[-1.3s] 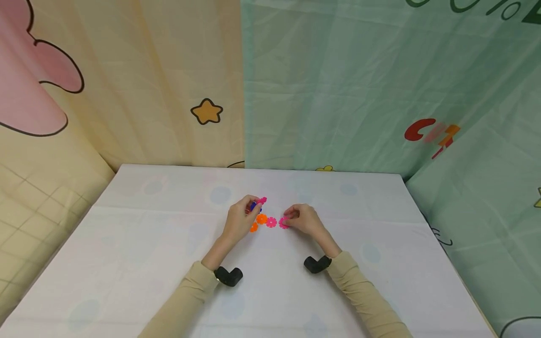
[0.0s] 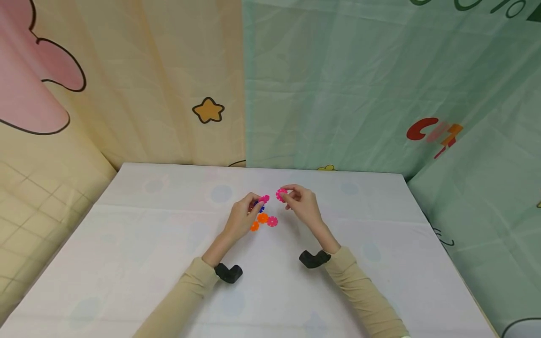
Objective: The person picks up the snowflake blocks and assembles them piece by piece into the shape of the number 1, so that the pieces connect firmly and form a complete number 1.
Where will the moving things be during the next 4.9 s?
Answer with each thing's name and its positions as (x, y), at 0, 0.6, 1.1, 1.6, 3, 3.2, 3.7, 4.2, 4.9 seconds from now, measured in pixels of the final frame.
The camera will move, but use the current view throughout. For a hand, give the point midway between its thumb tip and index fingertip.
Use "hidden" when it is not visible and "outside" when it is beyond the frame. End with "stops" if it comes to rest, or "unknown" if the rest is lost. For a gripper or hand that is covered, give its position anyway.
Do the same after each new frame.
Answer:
pink snowflake block: (281, 195) (278, 193) (277, 194) (276, 195) (273, 199) (272, 200) (267, 197) (263, 196) (264, 201)
right hand: (279, 192) (275, 190) (274, 191) (273, 193) (275, 195) (273, 196) (276, 198) (274, 216) (271, 223)

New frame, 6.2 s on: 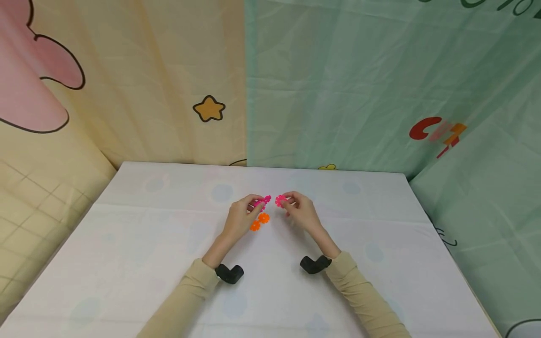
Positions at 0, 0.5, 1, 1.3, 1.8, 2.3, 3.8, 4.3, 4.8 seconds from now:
multicolored snowflake block chain: (255, 205) (257, 205) (263, 206) (265, 207) (267, 209) (266, 212) (264, 208) stops

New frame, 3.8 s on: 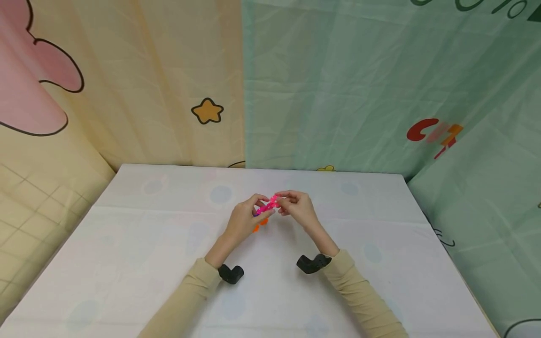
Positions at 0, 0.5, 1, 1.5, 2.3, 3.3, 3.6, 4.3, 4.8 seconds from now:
multicolored snowflake block chain: (262, 209) (262, 208) (262, 206) (258, 203) (252, 200) (242, 211) (244, 212) (248, 209) (250, 209)
pink snowflake block: (270, 205) (269, 202) (269, 201) (264, 198) (256, 197) hidden hidden hidden hidden
pink snowflake block: (275, 201) (274, 198) (275, 197) (269, 192) (261, 193) (253, 193) (255, 195) stops
orange snowflake block: (264, 222) (264, 222) (264, 222) (264, 222) (264, 222) (262, 219) (262, 219) (272, 215) (276, 200)
left hand: (269, 208) (269, 206) (269, 203) (264, 200) (257, 198) (249, 197) (250, 199) stops
right hand: (275, 198) (276, 194) (275, 192) (276, 192) (268, 205) (260, 220) (260, 221) (270, 212) (275, 198)

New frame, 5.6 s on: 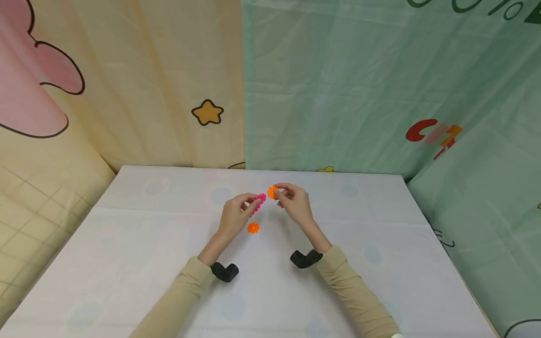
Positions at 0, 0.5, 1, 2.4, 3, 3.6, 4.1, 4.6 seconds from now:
multicolored snowflake block chain: (254, 210) (259, 209) (261, 209) (259, 214) (258, 206) (254, 207) (246, 203) (242, 201)
orange snowflake block: (272, 192) (272, 191) (272, 193) (271, 199) (271, 199) (267, 197) (259, 192) (256, 190)
right hand: (272, 190) (272, 188) (270, 190) (272, 195) (272, 194) (268, 193) (266, 202) (258, 217)

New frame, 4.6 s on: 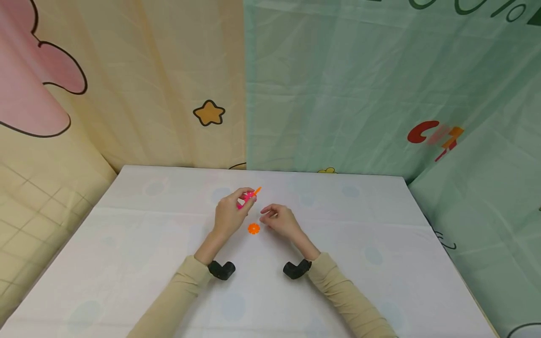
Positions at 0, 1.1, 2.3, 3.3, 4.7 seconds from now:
multicolored snowflake block chain: (243, 202) (239, 200) (246, 206) (253, 210) (259, 211)
orange snowflake block: (257, 191) (252, 192) (262, 198) (269, 201) (273, 197)
orange snowflake block: (254, 228) (254, 229) (273, 214) (277, 196) (278, 191)
left hand: (252, 195) (246, 195) (256, 201) (264, 206) (269, 202)
right hand: (258, 217) (253, 229) (270, 214) (277, 194) (277, 190)

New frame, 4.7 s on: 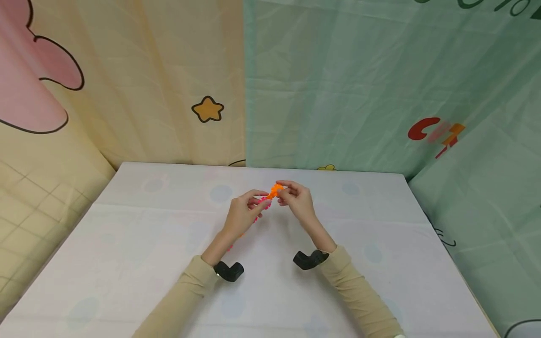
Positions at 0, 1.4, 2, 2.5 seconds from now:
multicolored snowflake block chain: (259, 208) (269, 215) stops
left hand: (268, 200) (265, 223) stops

